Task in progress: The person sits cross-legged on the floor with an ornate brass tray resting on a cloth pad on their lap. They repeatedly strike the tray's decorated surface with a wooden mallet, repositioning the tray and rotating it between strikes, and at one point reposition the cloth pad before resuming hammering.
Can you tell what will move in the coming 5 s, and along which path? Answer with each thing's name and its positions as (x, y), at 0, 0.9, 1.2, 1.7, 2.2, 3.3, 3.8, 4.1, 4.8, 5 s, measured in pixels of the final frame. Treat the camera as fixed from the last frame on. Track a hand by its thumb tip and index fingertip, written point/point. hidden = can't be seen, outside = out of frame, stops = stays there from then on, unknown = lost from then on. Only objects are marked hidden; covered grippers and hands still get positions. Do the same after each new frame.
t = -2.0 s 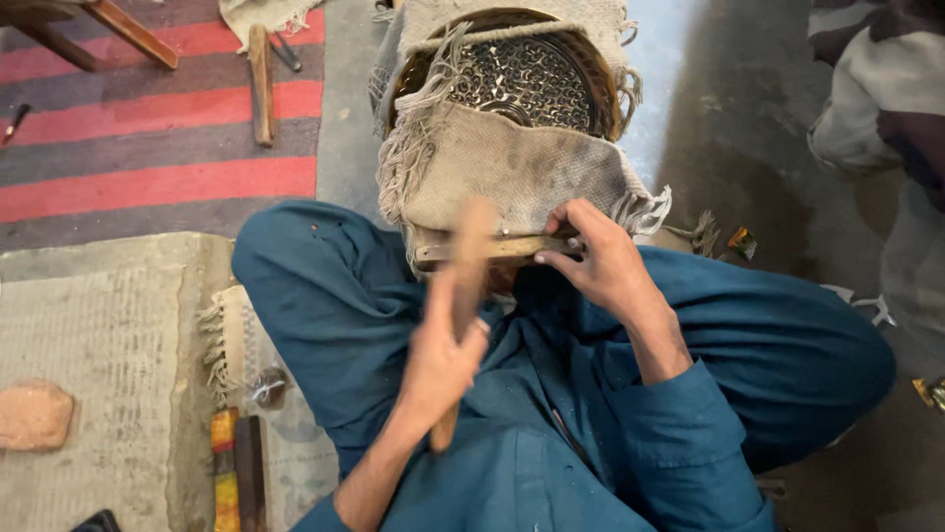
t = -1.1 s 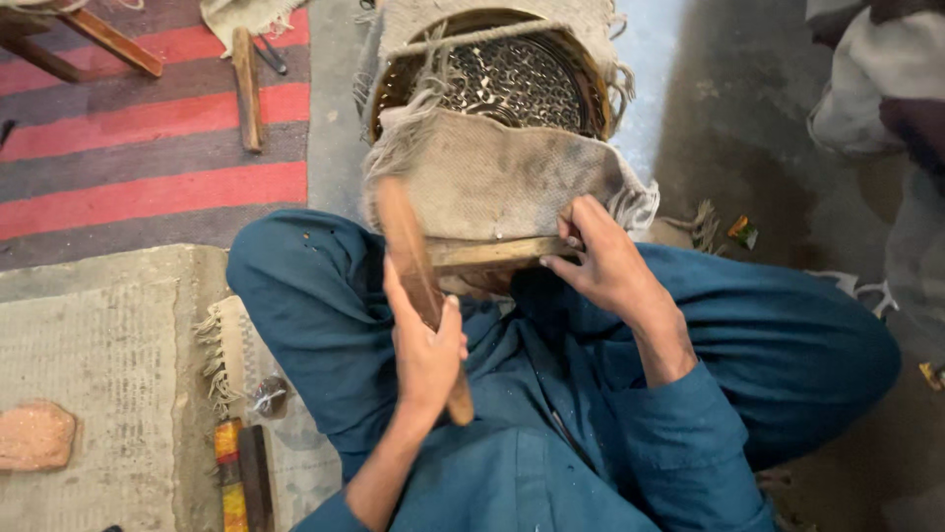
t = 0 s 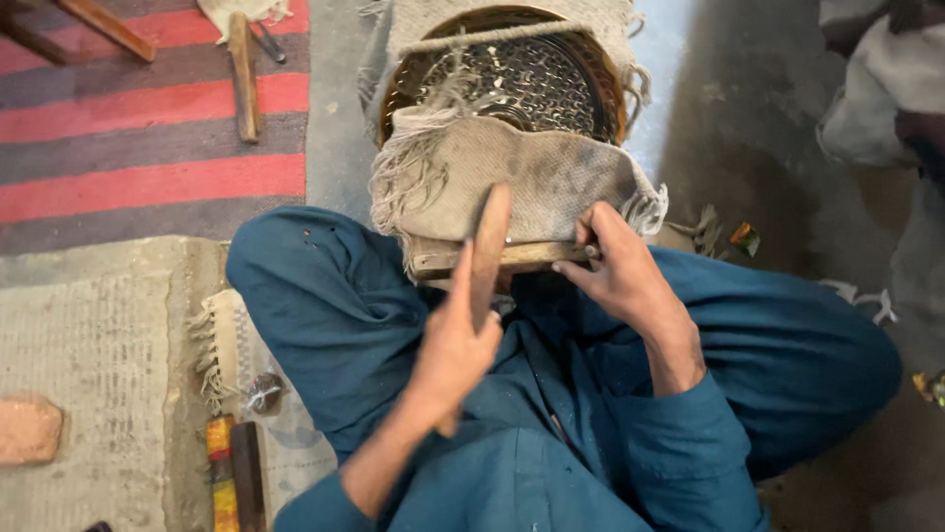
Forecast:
long tapered wooden mallet: (475, 307) (469, 285) (502, 308) (452, 309) (488, 313) (506, 304) (504, 332) (449, 309) (380, 382) (382, 381)
small metal engraving chisel: (591, 251) (620, 244) (624, 242) (623, 240) (622, 239) (620, 240) (620, 237) (618, 237) (512, 251) (521, 253)
left hand: (475, 300)/(452, 238) (509, 331)/(500, 268) (504, 326)/(494, 263) (471, 313)/(440, 254) (475, 310)/(438, 253) (520, 334)/(519, 265) (487, 321)/(459, 260) (483, 326)/(454, 254) (402, 381)/(375, 316) (403, 379)/(376, 316)
right hand: (558, 270)/(585, 241) (578, 263)/(613, 243) (580, 265)/(613, 245) (577, 267)/(613, 248) (577, 265)/(610, 246) (576, 265)/(609, 248) (577, 263)/(609, 246) (576, 265)/(606, 248) (522, 259)/(517, 244) (520, 248)/(525, 246)

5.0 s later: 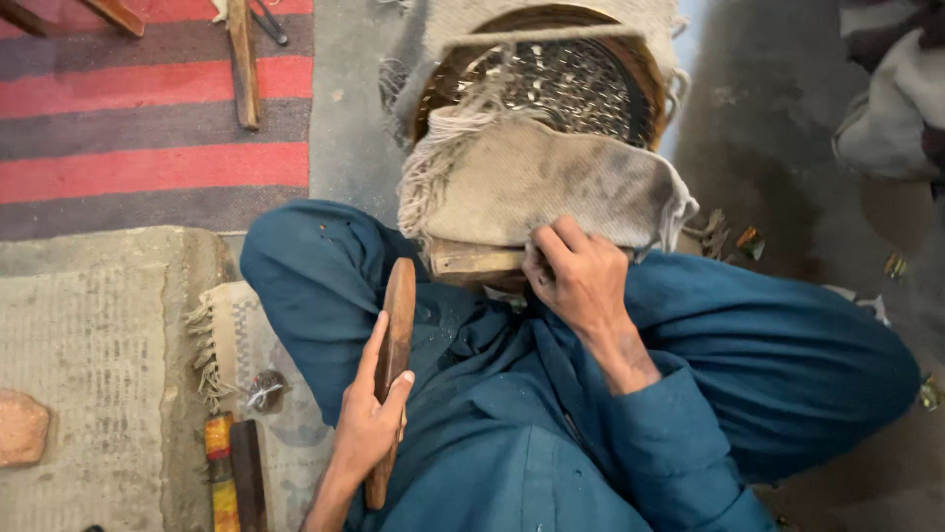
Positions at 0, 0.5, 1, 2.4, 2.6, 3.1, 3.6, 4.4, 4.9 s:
long tapered wooden mallet: (390, 380) (398, 368) (400, 366) (435, 363) (433, 363) (422, 396) stops
beige fringed cloth pad: (540, 183) (540, 183) (540, 183) (540, 183) (540, 183) (540, 183) (520, 191) (514, 187) (518, 182)
small metal engraving chisel: (533, 251) hidden hidden hidden hidden (623, 253) (617, 237) (612, 233) (611, 232)
left hand: (409, 377)/(382, 312) (416, 368)/(395, 306) (417, 364)/(397, 302) (432, 397)/(452, 330) (433, 401)/(457, 331) (515, 287)/(526, 264) (497, 274)/(514, 254) (490, 265)/(509, 245) (519, 250)/(539, 233)
right hand: (532, 247)/(539, 244) (530, 239)/(548, 254) (526, 239)/(539, 249) (528, 246)/(535, 253) (536, 262)/(534, 258) (593, 212)/(598, 235) (612, 183)/(616, 212) (604, 178)/(608, 208) (603, 178)/(607, 206)

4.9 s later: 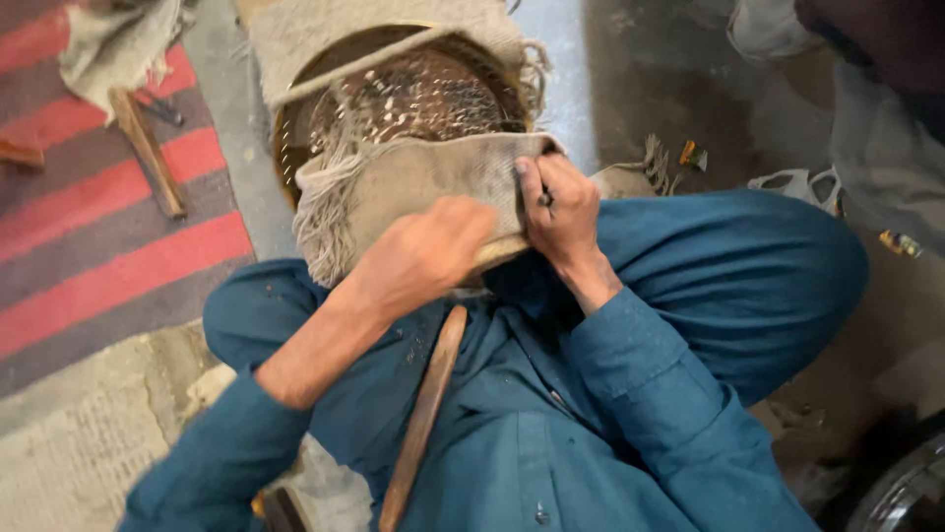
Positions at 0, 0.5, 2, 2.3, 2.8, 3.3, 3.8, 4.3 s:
long tapered wooden mallet: (422, 420) (422, 420) (422, 420) (422, 420) (455, 345) (289, 408) (301, 229) (264, 217)
beige fringed cloth pad: (431, 186) (435, 198) (433, 278) stops
small metal engraving chisel: (545, 198) (576, 156) (656, 184) (547, 246) (486, 211) (474, 216) stops
left hand: (462, 247)/(474, 226) (346, 223)/(338, 209) (268, 235)/(271, 228) (305, 252)/(304, 235) (474, 388)/(448, 365) (324, 436)/(317, 382) (323, 270)/(348, 171) (325, 223)/(369, 141)
right hand: (518, 150)/(533, 175) (536, 160)/(570, 91) (635, 183)/(642, 174) (562, 232)/(556, 212) (475, 229)/(482, 204) (465, 223)/(468, 203) stops

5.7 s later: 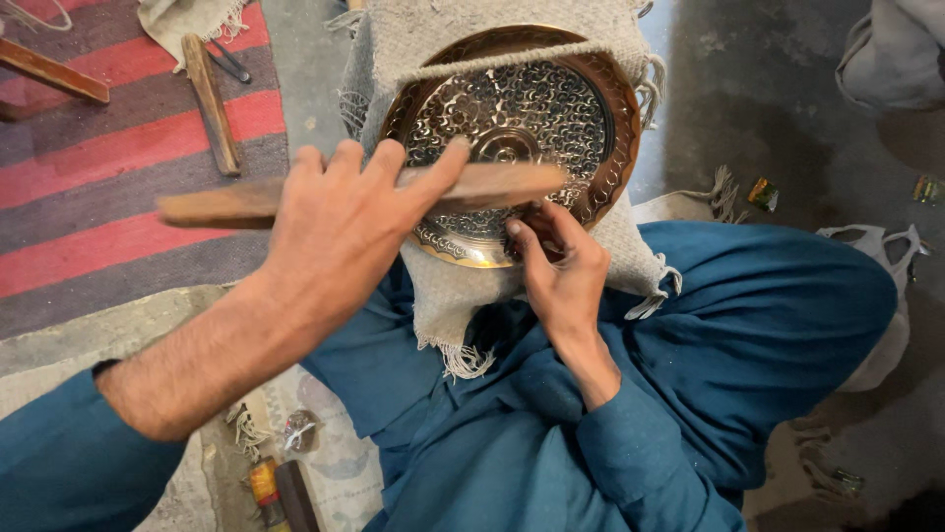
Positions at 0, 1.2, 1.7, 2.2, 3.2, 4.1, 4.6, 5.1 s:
long tapered wooden mallet: (362, 195) (423, 208) (375, 206) (412, 186) (362, 198) (409, 199) (400, 216) (389, 212)
small metal engraving chisel: (529, 220) (540, 212) (542, 218) (538, 211) (531, 216) (547, 206) stops
left hand: (395, 205)/(455, 140) (402, 240)/(456, 143) (406, 215)/(462, 131) (400, 198)/(463, 135) (385, 197)/(452, 130) (392, 229)/(440, 148) (402, 233)/(451, 151) (395, 219)/(447, 147)
right hand: (517, 227)/(527, 206) (525, 223)/(537, 205) (524, 221)/(535, 206) (524, 220)/(536, 203) (525, 222)/(533, 203) (533, 219)/(541, 201) stops

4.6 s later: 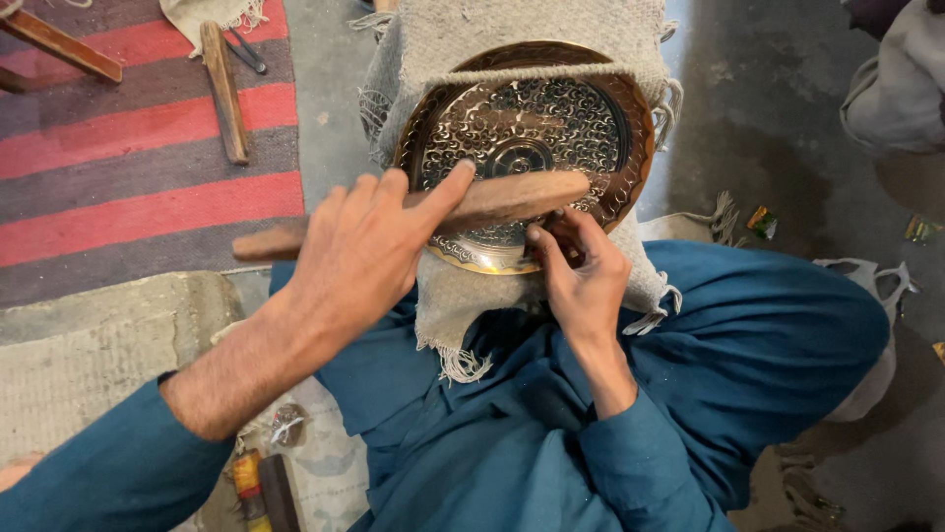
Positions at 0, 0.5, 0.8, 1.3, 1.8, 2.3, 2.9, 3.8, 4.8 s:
long tapered wooden mallet: (413, 216) (404, 210) (394, 211) (438, 190) (386, 205) (378, 209) (419, 207) (404, 206) (419, 194)
left hand: (409, 233)/(465, 156) (404, 219)/(462, 152) (413, 214)/(468, 144) (405, 203)/(471, 140) (399, 212)/(461, 145) (411, 214)/(469, 143) (412, 220)/(469, 143) (412, 212)/(471, 149) (407, 214)/(465, 140)

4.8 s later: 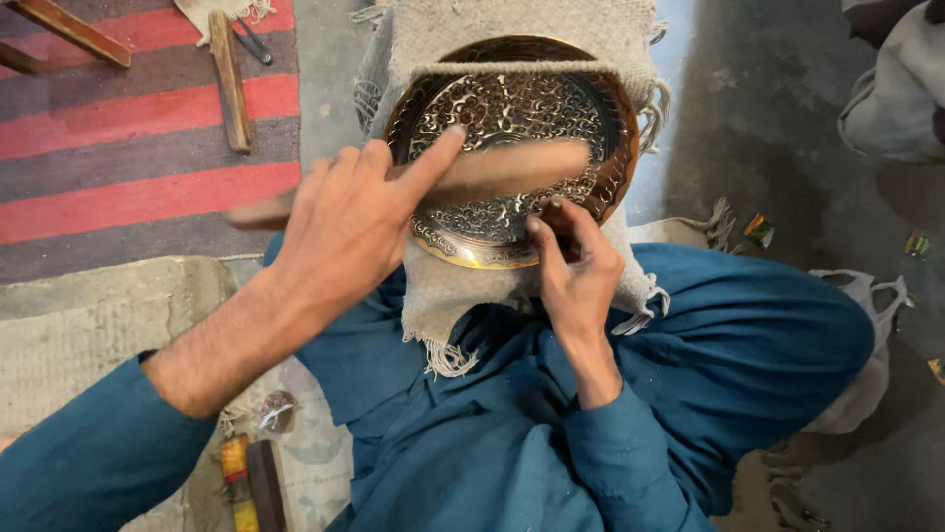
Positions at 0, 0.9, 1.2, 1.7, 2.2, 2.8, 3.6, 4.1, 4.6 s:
long tapered wooden mallet: (411, 186) (439, 188) (441, 193) (442, 191) (417, 199) (399, 204) (442, 192) (455, 189) (428, 198)
left hand: (399, 206)/(458, 134) (412, 220)/(455, 138) (408, 215)/(464, 143) (412, 210)/(463, 143) (409, 212)/(463, 146) (412, 212)/(468, 135) (425, 230)/(463, 142) (412, 209)/(469, 141) (415, 213)/(463, 143)

